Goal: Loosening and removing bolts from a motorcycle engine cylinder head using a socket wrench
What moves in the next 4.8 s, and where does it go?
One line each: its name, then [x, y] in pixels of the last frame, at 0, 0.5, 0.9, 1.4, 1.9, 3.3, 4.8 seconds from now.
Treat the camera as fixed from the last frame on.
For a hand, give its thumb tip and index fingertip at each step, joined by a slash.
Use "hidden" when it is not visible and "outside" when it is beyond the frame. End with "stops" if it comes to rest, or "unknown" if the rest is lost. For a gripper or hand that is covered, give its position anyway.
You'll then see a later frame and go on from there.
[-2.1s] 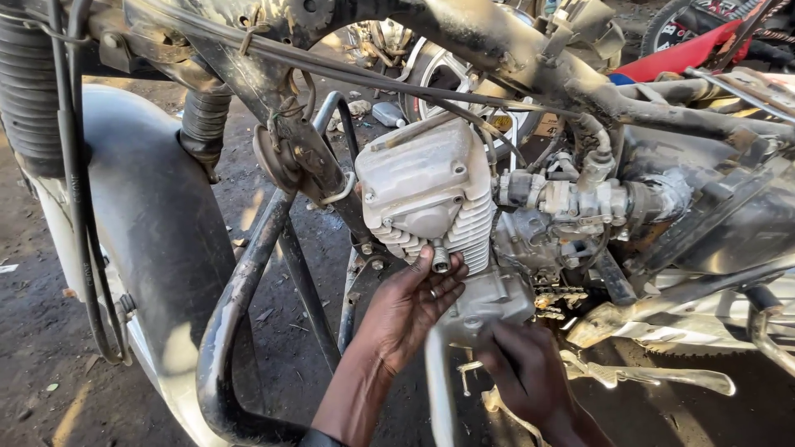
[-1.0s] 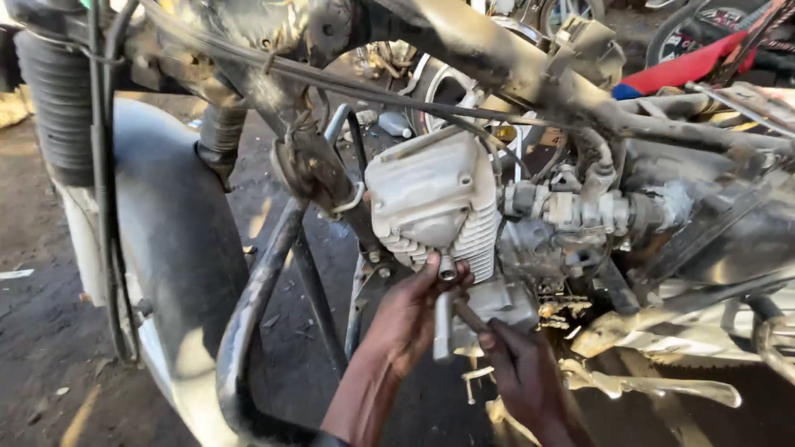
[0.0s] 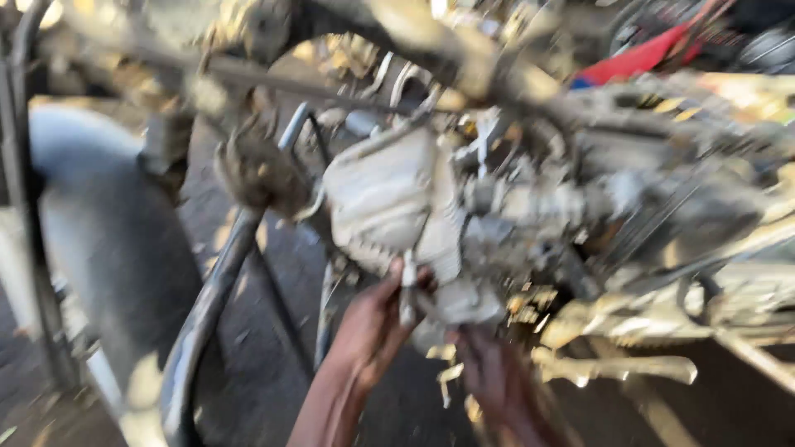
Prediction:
L-shaped metal socket wrench: [429, 307] [437, 311] [456, 305] [437, 298] [435, 293] [451, 340] [469, 339]
small metal socket: [409, 272] [421, 267] [423, 265] [422, 260] [420, 262] [421, 264] [413, 263]
left hand: [393, 264]/[424, 272] [405, 250]/[435, 265] [407, 251]/[430, 261] [405, 261]/[442, 261] [404, 254]/[426, 256] [402, 251]/[436, 262] [400, 280]/[430, 277]
right hand: [460, 346]/[456, 335] [454, 340]/[456, 354] [472, 329]/[465, 354] [455, 326]/[453, 354] [461, 319]/[462, 337] [471, 355]/[456, 354] [502, 355]/[513, 341]

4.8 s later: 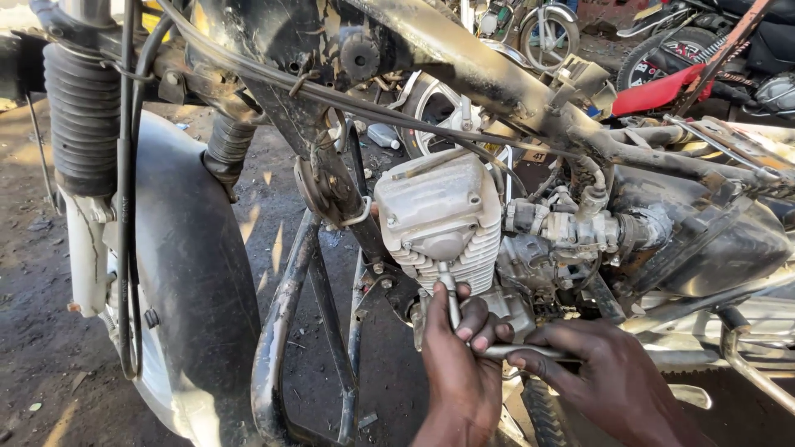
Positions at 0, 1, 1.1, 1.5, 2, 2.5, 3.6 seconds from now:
L-shaped metal socket wrench: [494, 351] [446, 343] [447, 345] [416, 387] [333, 329] [250, 319] [311, 284]
small metal socket: [446, 278] [414, 264] [413, 267] [411, 273] [392, 248] [375, 225] [373, 227]
left hand: [432, 293]/[461, 292] [396, 269]/[428, 278] [398, 274]/[433, 278] [410, 293]/[406, 267] [376, 219]/[368, 225] [360, 213]/[374, 215] [374, 222]/[374, 225]
right hand: [523, 367]/[532, 355] [477, 362]/[487, 364] [474, 363]/[495, 365] [435, 415]/[429, 389] [335, 297]/[315, 282] [310, 250]/[303, 235] [320, 336]/[279, 329]

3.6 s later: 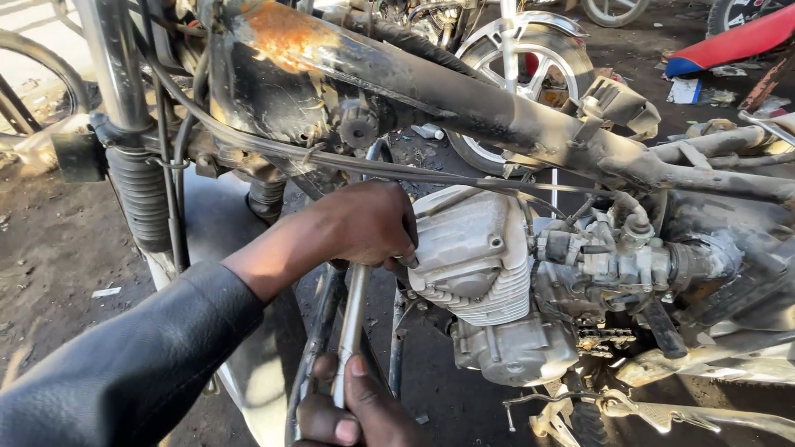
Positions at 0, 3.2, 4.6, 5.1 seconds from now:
L-shaped metal socket wrench: [352, 323] outside hidden hidden
left hand: [408, 256]/[409, 256] [496, 438]/[494, 410] [450, 425]/[452, 395] [448, 419]/[452, 388]

